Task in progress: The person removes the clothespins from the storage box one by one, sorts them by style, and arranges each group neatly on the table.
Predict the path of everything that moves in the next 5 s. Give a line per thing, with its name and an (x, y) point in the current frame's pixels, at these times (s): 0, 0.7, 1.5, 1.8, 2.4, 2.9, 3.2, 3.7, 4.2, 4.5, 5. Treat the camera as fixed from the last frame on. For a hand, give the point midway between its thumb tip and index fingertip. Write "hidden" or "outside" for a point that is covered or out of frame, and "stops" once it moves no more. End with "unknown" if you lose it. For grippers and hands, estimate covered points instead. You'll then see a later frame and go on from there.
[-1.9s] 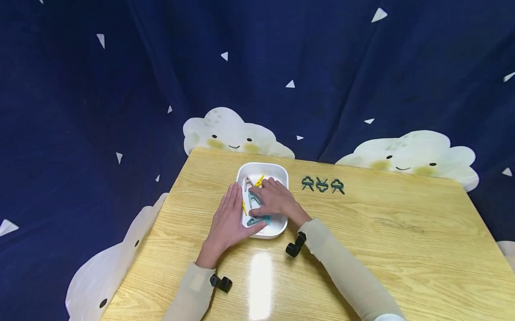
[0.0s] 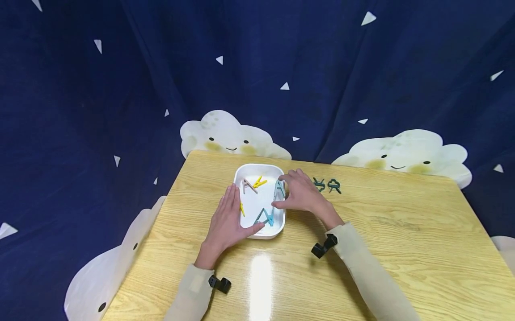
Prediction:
large pale teal clothespin: (279, 190) (292, 189) (304, 197) stops
right hand: (278, 193) (291, 192) (303, 199) (305, 200) (303, 199) (285, 191) (270, 196) (258, 196) (258, 195) (258, 196) (259, 200)

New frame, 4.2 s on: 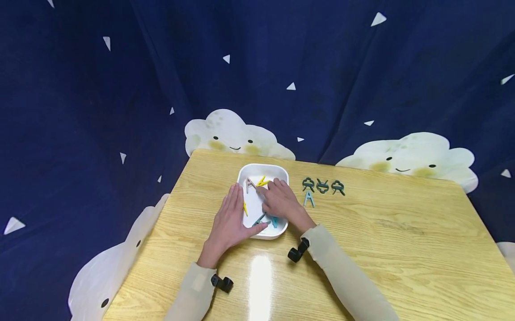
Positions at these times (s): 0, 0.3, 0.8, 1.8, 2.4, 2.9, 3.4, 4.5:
large pink clothespin: (250, 185) (250, 186) (252, 189) (254, 197) (256, 197) (258, 199) (257, 206) (256, 201)
right hand: (262, 195) (262, 196) (262, 200) (270, 208) (257, 196) (264, 195) (266, 201) (262, 208)

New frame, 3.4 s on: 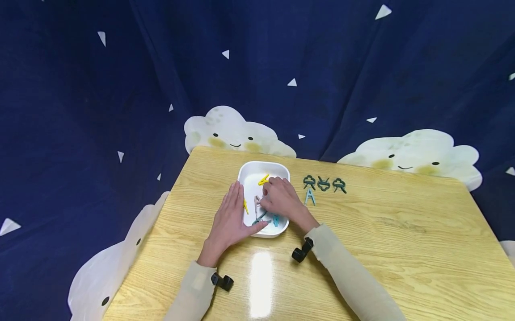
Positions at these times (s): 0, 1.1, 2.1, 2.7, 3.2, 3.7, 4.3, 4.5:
large pink clothespin: (257, 204) (257, 199) (256, 198) (257, 198) (261, 199) (261, 197) (268, 194) (275, 192)
right hand: (267, 199) (262, 206) (262, 210) (257, 202) (262, 210) (259, 203) (268, 198) (274, 197)

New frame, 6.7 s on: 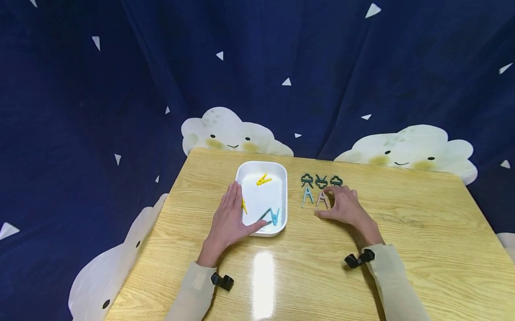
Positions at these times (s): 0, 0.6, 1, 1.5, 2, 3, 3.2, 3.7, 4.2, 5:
large dark teal clothespin: (268, 213) (268, 213) (268, 213) (268, 213) (268, 213) (259, 204) (257, 206) (258, 207) (254, 206) (253, 204)
small bright blue clothespin: (274, 218) (274, 218) (274, 218) (274, 218) (274, 218) hidden hidden (273, 210) (261, 207) (263, 208)
right hand: (321, 202) (321, 201) (320, 198) (304, 194) (279, 202) (266, 207) (262, 213) (277, 213) (272, 207) (249, 204)

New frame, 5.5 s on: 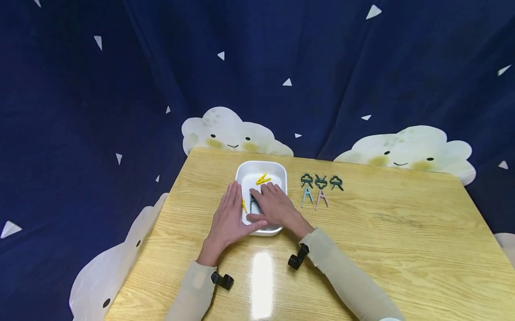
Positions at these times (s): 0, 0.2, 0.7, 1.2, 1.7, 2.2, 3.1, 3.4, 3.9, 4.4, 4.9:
large dark teal clothespin: (254, 202) (254, 203) (254, 204) (254, 203) (256, 205) (255, 200) (275, 195) (285, 196) (304, 197) (321, 197) (336, 199)
right hand: (251, 203) (252, 206) (253, 208) (252, 208) (255, 211) (254, 204) (274, 200) (283, 200) (302, 200) (319, 200) (334, 201)

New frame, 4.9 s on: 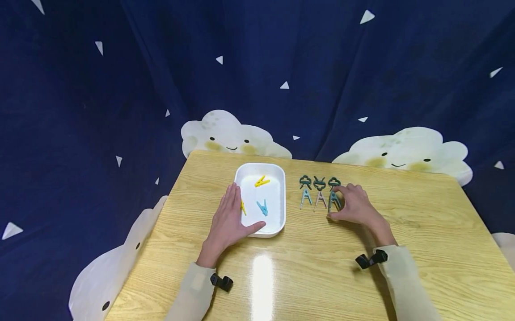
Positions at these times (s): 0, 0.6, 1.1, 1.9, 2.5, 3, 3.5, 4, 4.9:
small bright blue clothespin: (263, 208) (263, 208) (263, 208) (263, 208) (263, 208) (254, 205) (251, 207) (256, 202) (256, 202)
right hand: (332, 202) (336, 203) (333, 198) (287, 200) (268, 209) (259, 207) (248, 208) (268, 186) (268, 192)

